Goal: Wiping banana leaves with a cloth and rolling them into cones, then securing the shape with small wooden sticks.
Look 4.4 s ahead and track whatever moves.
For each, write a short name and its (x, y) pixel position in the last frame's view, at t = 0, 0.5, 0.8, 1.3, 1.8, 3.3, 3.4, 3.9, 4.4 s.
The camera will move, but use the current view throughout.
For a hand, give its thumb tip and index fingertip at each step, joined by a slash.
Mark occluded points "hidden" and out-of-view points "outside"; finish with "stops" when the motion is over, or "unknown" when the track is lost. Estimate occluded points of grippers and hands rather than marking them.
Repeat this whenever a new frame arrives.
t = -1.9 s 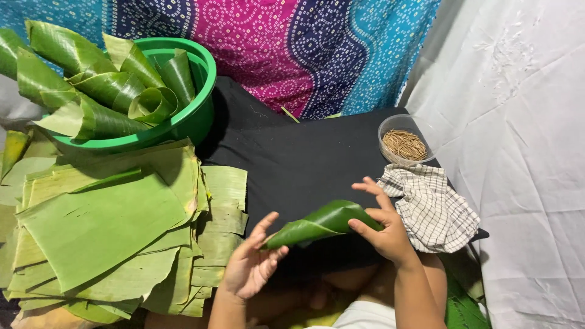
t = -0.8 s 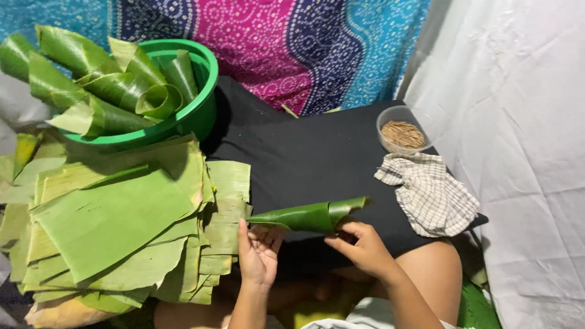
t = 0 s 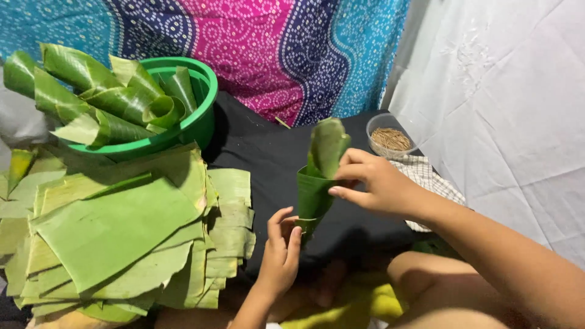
rolled banana leaf cone: (318, 181) (283, 171) (305, 165) (295, 160) (299, 177) (275, 203) (273, 207) (267, 203) (273, 212)
left hand: (299, 232)/(291, 210) (270, 217)/(270, 204) (282, 200)/(282, 183) (296, 214)/(283, 193) (299, 229)/(279, 201) (260, 200)/(241, 193) (261, 203)/(250, 186) (260, 201)/(268, 199) (239, 198)/(247, 181)
right hand: (338, 194)/(333, 186) (300, 168)/(290, 151) (312, 191)/(304, 169) (286, 200)/(290, 167) (306, 185)/(303, 162) (304, 210)/(282, 197) (308, 216)/(281, 207) (294, 215)/(275, 210) (302, 211)/(284, 191)

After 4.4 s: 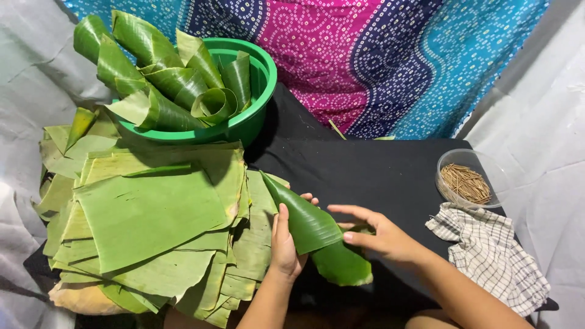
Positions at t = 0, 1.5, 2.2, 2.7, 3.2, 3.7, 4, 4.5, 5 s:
rolled banana leaf cone: (313, 228) (264, 83) (254, 87) stops
green banana leaf piece with a curled edge: (146, 215) (146, 215) (153, 210) (152, 213) (359, 210) (371, 224) stops
white checkered cloth: (491, 256) (491, 256) (491, 256) (491, 256) (491, 256) (480, 242) (404, 210) (360, 205) (376, 191)
left hand: (282, 206)/(292, 188) (248, 85)/(238, 70) (113, 208)/(109, 210) (126, 232)/(121, 218) (320, 240)/(317, 215) (330, 250)/(315, 218) (330, 254)/(311, 216) (329, 262)/(308, 222) (331, 261)/(309, 221)
right hand: (347, 239)/(330, 209) (283, 73)/(276, 79) (229, 180)/(226, 159) (222, 202)/(202, 191) (419, 214)/(405, 189) (472, 235)/(471, 225) (410, 200)/(411, 188) (348, 215)/(340, 192) (366, 183)/(363, 171)

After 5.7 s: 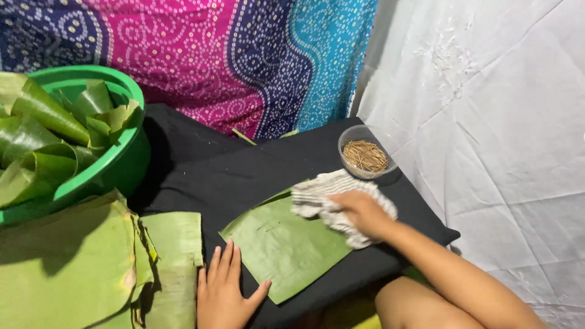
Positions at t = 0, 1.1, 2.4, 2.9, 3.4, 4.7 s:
green banana leaf piece with a curled edge: (286, 245) (285, 226) (288, 223) (288, 223) (288, 223) (299, 266)
white checkered cloth: (343, 206) (406, 206) (308, 175) (263, 256) (349, 208) (405, 192)
left hand: (268, 284)/(234, 248) (254, 259)/(238, 235) (271, 271)/(236, 239) (267, 281)/(238, 261) (274, 281)/(248, 247) (242, 266)/(246, 248)
right hand: (347, 214)/(331, 197) (327, 192)/(327, 188) (295, 187)/(291, 165) (277, 282)/(259, 250) (382, 219)/(359, 206) (323, 196)/(321, 211)

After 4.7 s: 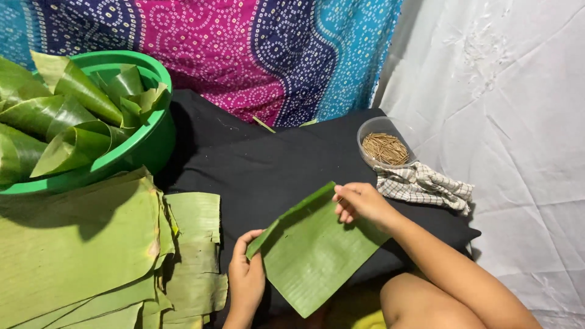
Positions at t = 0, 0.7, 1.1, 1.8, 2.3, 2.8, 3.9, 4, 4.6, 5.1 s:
green banana leaf piece with a curled edge: (315, 249) (314, 232) (323, 237) (332, 250) (330, 241) (328, 169) (346, 139) (344, 140) (341, 136) (339, 138)
left hand: (259, 251)/(263, 234) (263, 248)/(238, 223) (304, 258)/(303, 224) (280, 290)/(319, 260) (303, 269)/(310, 276) (289, 213)/(309, 222) (342, 177)/(350, 179) (342, 177)/(349, 178) stops
right hand: (339, 188)/(336, 203) (321, 232)/(323, 230) (324, 260)/(321, 256) (351, 247)/(342, 252) (349, 249)/(348, 252) (414, 144)/(414, 141) (375, 162)/(379, 163) (377, 156)/(379, 159) (367, 175)/(367, 176) (390, 158)/(390, 158)

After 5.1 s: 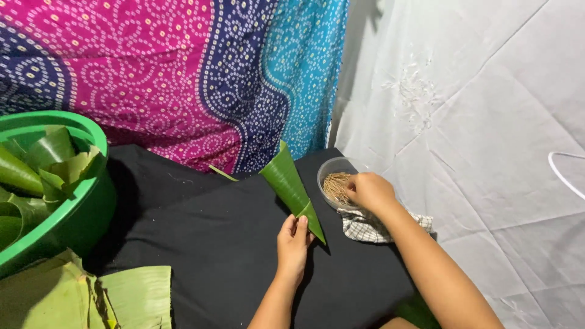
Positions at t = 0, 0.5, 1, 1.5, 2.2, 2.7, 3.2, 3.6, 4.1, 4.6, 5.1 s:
right hand: (351, 192)/(352, 191) (339, 195)/(341, 198) (343, 188)/(341, 186) (337, 197)/(338, 194) (342, 187)/(339, 183) (328, 201)/(327, 188) (326, 204)/(328, 199) (323, 206)/(324, 202) (322, 208)/(323, 205) stops

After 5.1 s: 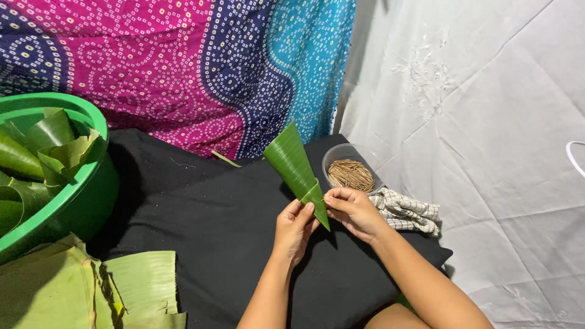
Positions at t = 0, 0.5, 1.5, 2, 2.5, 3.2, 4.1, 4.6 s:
green banana leaf piece with a curled edge: (295, 170) (299, 166) (306, 163) (309, 158) (334, 173) (334, 205) (326, 225) (327, 186)
left hand: (313, 205)/(310, 194) (310, 205)/(304, 197) (318, 210)/(309, 195) (316, 218)/(293, 187) (303, 216)/(292, 190) (276, 201)/(276, 206) (284, 216)/(280, 211) (264, 198)/(264, 183)
right hand: (325, 197)/(325, 198) (326, 198)/(325, 196) (322, 200)/(322, 199) (332, 191)/(334, 168) (352, 187)/(393, 140) (360, 188)/(353, 170) (352, 198)/(352, 193) (341, 194)/(327, 195)

